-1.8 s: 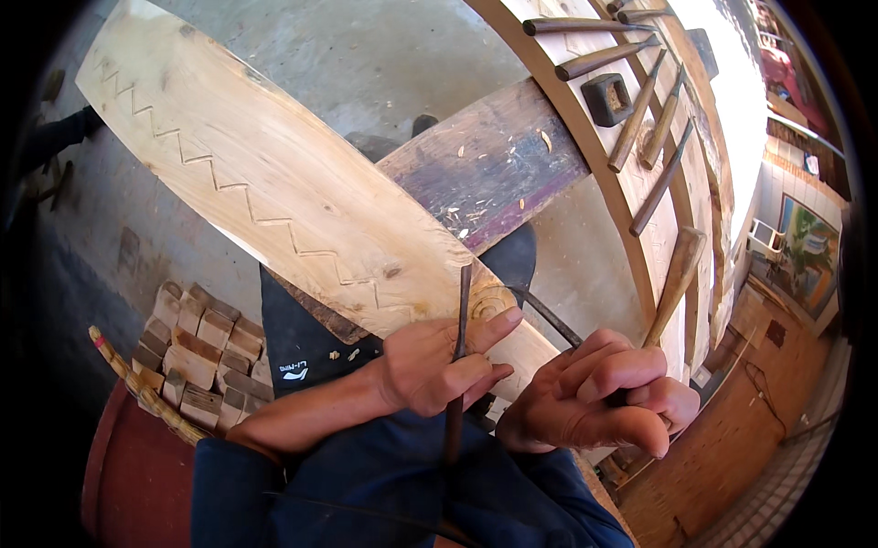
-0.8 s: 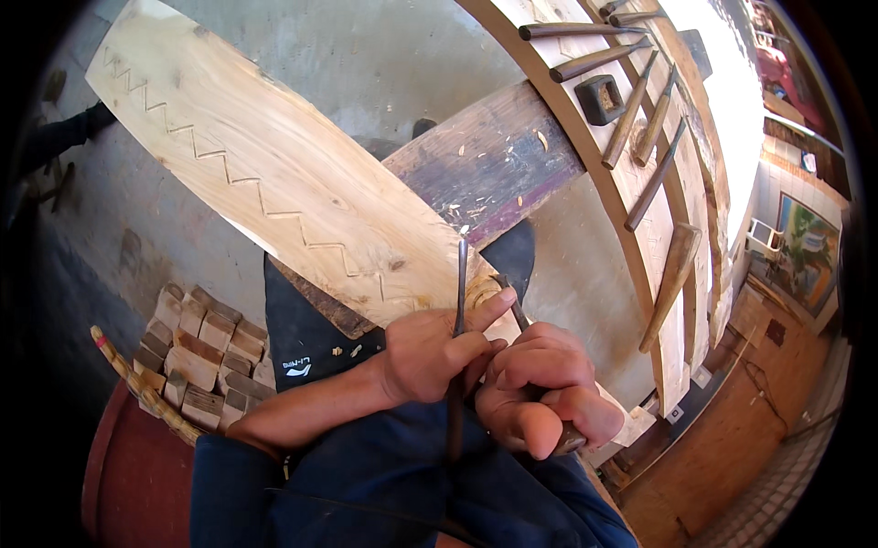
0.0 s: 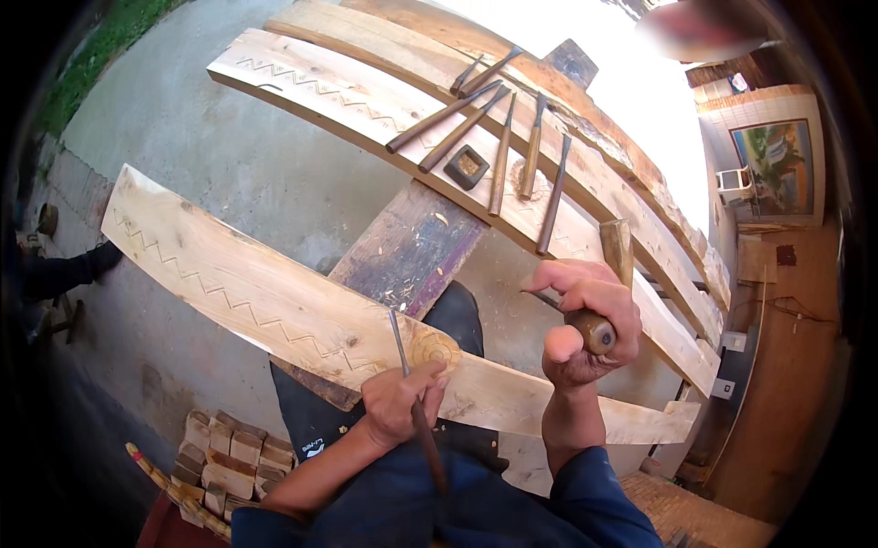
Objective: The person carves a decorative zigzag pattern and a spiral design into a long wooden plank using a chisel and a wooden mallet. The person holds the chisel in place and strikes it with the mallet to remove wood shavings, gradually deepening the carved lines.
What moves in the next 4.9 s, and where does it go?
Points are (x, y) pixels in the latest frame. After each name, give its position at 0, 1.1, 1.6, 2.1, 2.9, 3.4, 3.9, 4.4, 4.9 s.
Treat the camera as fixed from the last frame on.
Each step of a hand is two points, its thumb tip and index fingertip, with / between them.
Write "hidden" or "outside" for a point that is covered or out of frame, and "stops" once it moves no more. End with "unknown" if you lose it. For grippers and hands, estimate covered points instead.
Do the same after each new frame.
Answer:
long chisel with dark wooden handle: (417, 404) (410, 404) (407, 403) (401, 400) (634, 294) (566, 122) (561, 125) (363, 239) (349, 260)
gouge with short stubby wooden handle: (573, 318) (524, 142) (527, 145) (529, 148) (522, 184) stops
left hand: (438, 374)/(428, 378) (434, 373)/(426, 379) (431, 373)/(423, 376) (423, 367)/(416, 358) (375, 343)/(372, 320) (368, 327)/(369, 316) (370, 326)/(372, 316) (309, 285)/(313, 257) (289, 260)/(315, 223)
right hand: (534, 360)/(568, 296) (522, 174)/(513, 161) (517, 177)/(508, 164) (507, 176)/(510, 164) (562, 284)/(556, 250) (568, 101)/(536, 92) (551, 106)/(523, 94) (356, 236)/(372, 239) (310, 256)/(331, 212)

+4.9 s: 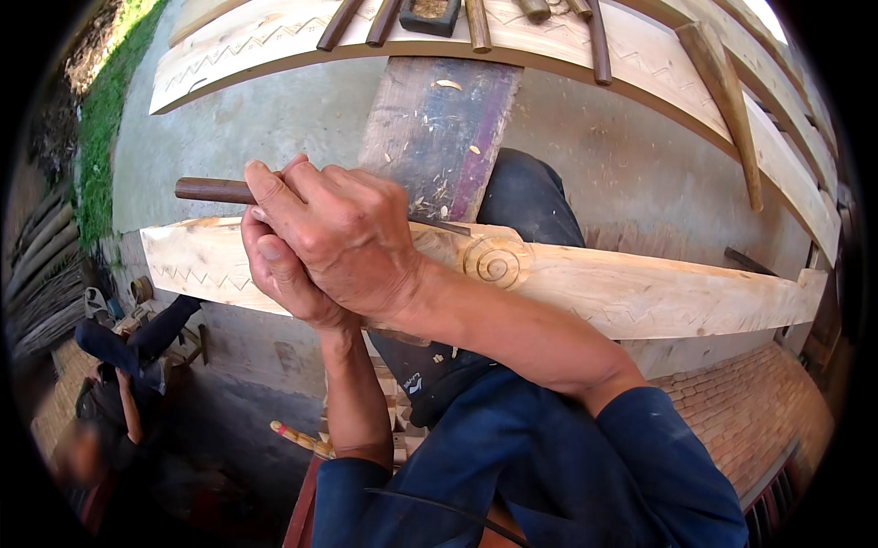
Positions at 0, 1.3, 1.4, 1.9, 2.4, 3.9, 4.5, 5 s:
long chisel with dark wooden handle: (322, 203) (381, 131) (378, 140) (367, 156) (370, 157) (369, 161) (374, 165) (370, 171)
left hand: (243, 250)/(279, 180) (429, 198)/(414, 193) (439, 198)/(423, 194) (433, 203)/(418, 203) (435, 200)/(421, 203) (443, 205)/(411, 185) (439, 204)/(414, 187) (435, 203)/(411, 190)
right hand: (268, 229)/(263, 172) (303, 76)/(308, 93) (293, 87)/(297, 103) (266, 86)/(266, 133) (270, 79)/(275, 126) (243, 101)/(262, 136) (250, 108)/(269, 142) (244, 116)/(267, 146)

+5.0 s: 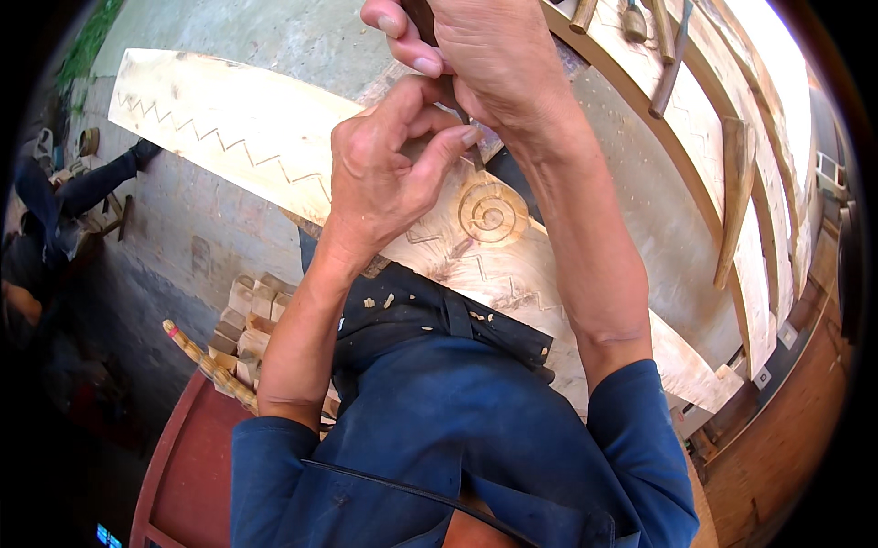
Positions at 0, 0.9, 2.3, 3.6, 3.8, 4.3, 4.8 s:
long chisel with dark wooden handle: (439, 58) (441, 55) (441, 52) (430, 55) (392, 63) (380, 69) (384, 68)
left hand: (466, 128)/(452, 103) (467, 129)/(456, 106) (466, 134)/(452, 115) (456, 129)/(446, 105) (445, 129)/(422, 106) (438, 137)/(419, 122) (437, 139)/(422, 132)
right hand: outside outside outside outside outside/(302, 9) outside/(285, 28) outside/(293, 29)

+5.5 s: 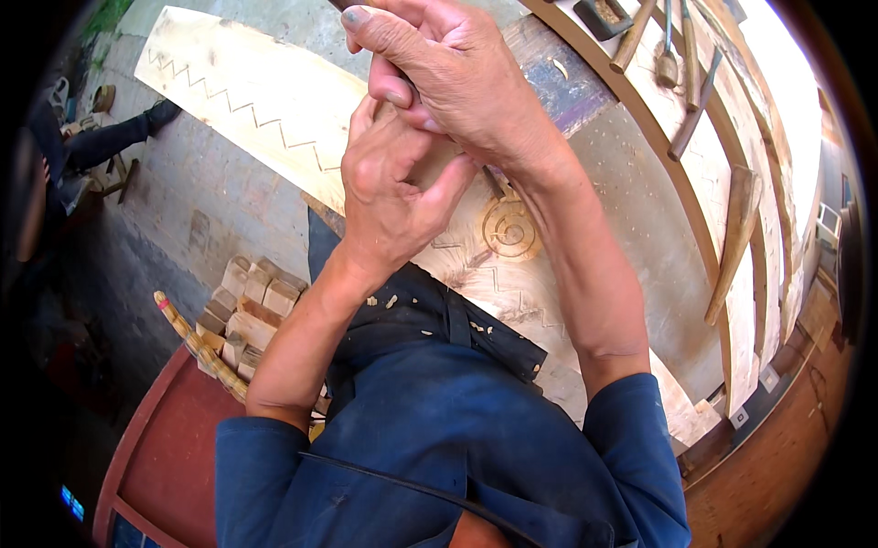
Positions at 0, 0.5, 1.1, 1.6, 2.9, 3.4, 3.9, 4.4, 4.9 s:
long chisel with dark wooden handle: (412, 89) (431, 65) (458, 59) (467, 64) (486, 56) (478, 66) (474, 64) (468, 70) (489, 67)
left hand: (466, 158)/(462, 130) (480, 159)/(471, 128) (484, 150)/(473, 124) (485, 148)/(478, 116) (491, 156)/(488, 117) (487, 155)/(485, 120) (487, 152)/(482, 125) (485, 158)/(480, 122) (493, 155)/(489, 122)
right hand: (348, 20)/(346, 50) outside/(384, 42) outside/(378, 1) outside outside outside outside outside/(424, 11) outside

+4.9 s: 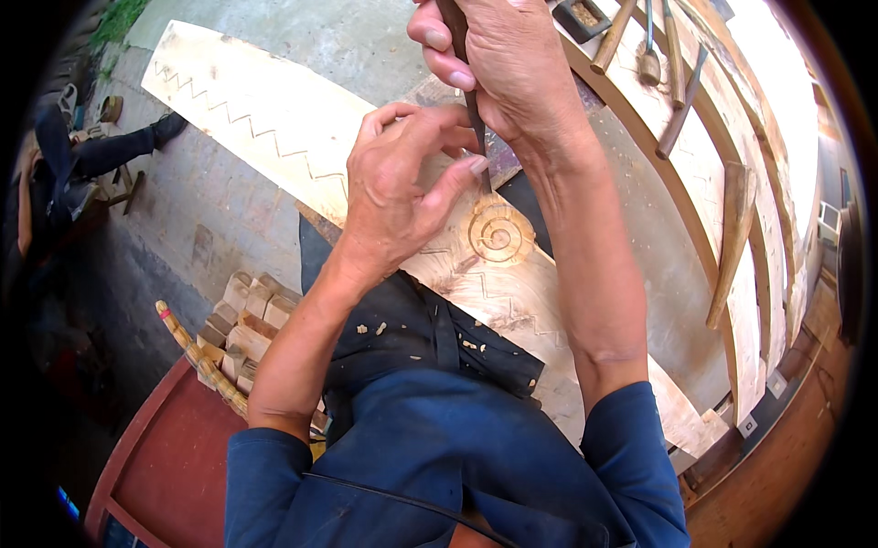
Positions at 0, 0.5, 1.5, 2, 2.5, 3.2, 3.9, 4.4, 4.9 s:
long chisel with dark wooden handle: (465, 71) (461, 73) (437, 82) (511, 48) (465, 55) (483, 67) (462, 61) stops
left hand: (476, 160)/(469, 126) (473, 159)/(464, 133) (470, 166)/(452, 137) (471, 157)/(461, 144) (475, 165)/(472, 148) (473, 163)/(471, 148) (473, 159)/(462, 146) stops
right hand: outside outside/(415, 5) outside/(388, 31) outside outside/(430, 9) outside/(441, 16) outside/(420, 8) stops

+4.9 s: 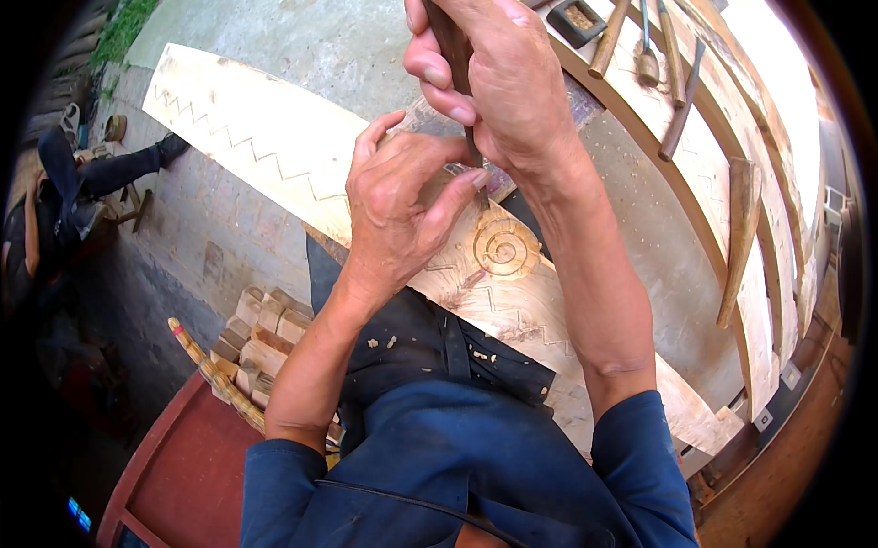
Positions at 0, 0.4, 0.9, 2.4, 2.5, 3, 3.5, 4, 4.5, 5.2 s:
long chisel with dark wooden handle: (460, 79) (454, 85) (436, 89) (727, 37) (728, 36) (734, 24) (329, 245) (741, 117) (686, 159) (323, 113)
left hand: (476, 174)/(465, 160) (476, 175)/(464, 161) (471, 177)/(465, 166) (454, 227)/(469, 217) (457, 228)/(466, 222) (431, 195)/(445, 186) (392, 203)/(413, 188) (529, 391)/(557, 360) (551, 367)/(577, 338) (340, 277)/(369, 144)
right hand: outside/(416, 26) outside/(408, 33) (402, 2)/(398, 60) unknown

